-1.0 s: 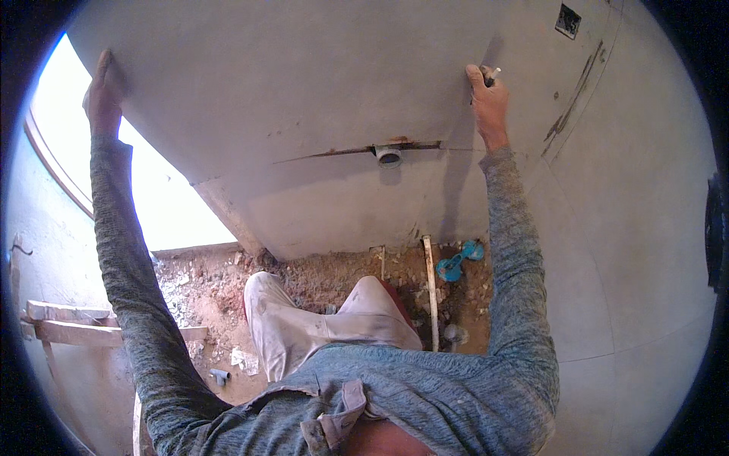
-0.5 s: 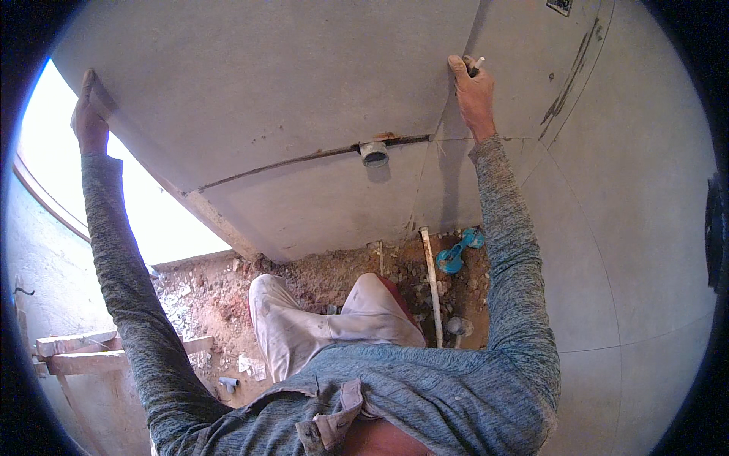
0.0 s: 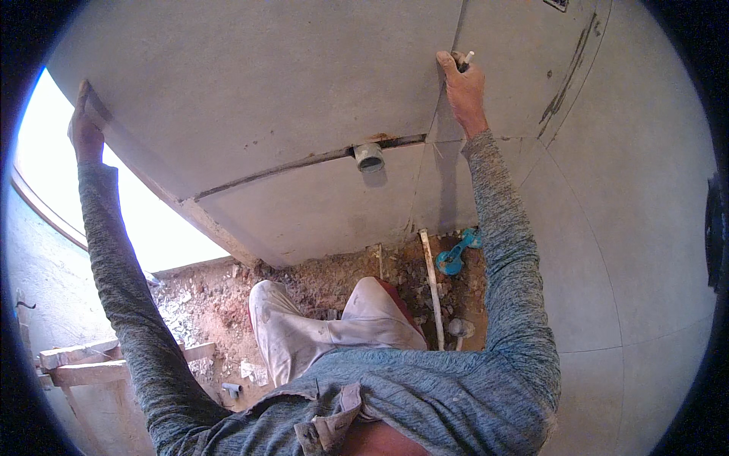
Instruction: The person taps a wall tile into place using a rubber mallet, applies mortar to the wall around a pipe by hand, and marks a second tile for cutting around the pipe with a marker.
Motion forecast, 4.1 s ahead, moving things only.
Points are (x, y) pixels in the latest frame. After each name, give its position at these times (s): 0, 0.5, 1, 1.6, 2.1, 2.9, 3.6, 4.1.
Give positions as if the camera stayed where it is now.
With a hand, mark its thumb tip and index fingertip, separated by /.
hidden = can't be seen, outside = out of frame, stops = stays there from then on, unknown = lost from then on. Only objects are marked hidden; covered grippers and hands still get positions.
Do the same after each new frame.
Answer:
large grey tile: (256, 74) (255, 67) (247, 62) (243, 50) (230, 20) (139, 87) (85, 52) (69, 133)
black and white marker: (466, 62) (465, 58) (473, 56) (483, 44) (466, 38) (495, 27) hidden hidden
left hand: (84, 90)/(90, 84) (79, 91)/(87, 82) (76, 92)/(82, 83) (77, 88)/(82, 84) (80, 89)/(91, 89) (40, 169)/(50, 155) (44, 224)/(65, 213) (71, 222)/(90, 213)
right hand: (439, 53)/(441, 66) (439, 50)/(439, 58) (439, 44)/(448, 44) (442, 40)/(451, 39) (435, 32)/(444, 38) (442, 22)/(456, 36) unknown

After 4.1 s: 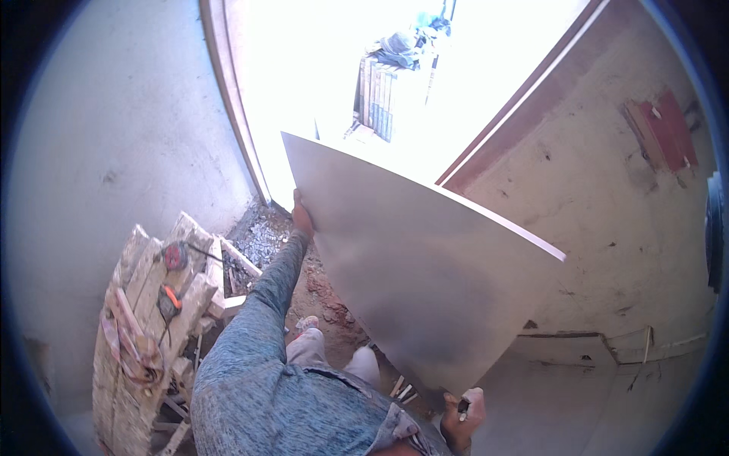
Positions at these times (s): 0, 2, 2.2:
large grey tile: (416, 262) (425, 91) (449, 89)
black and white marker: (462, 409) (425, 136) (450, 121)
left hand: (295, 191)/(312, 191) (366, 65)/(370, 73) (390, 52)/(392, 65)
right hand: (447, 396)/(461, 397) (414, 127)/(427, 129) (439, 113)/(449, 117)

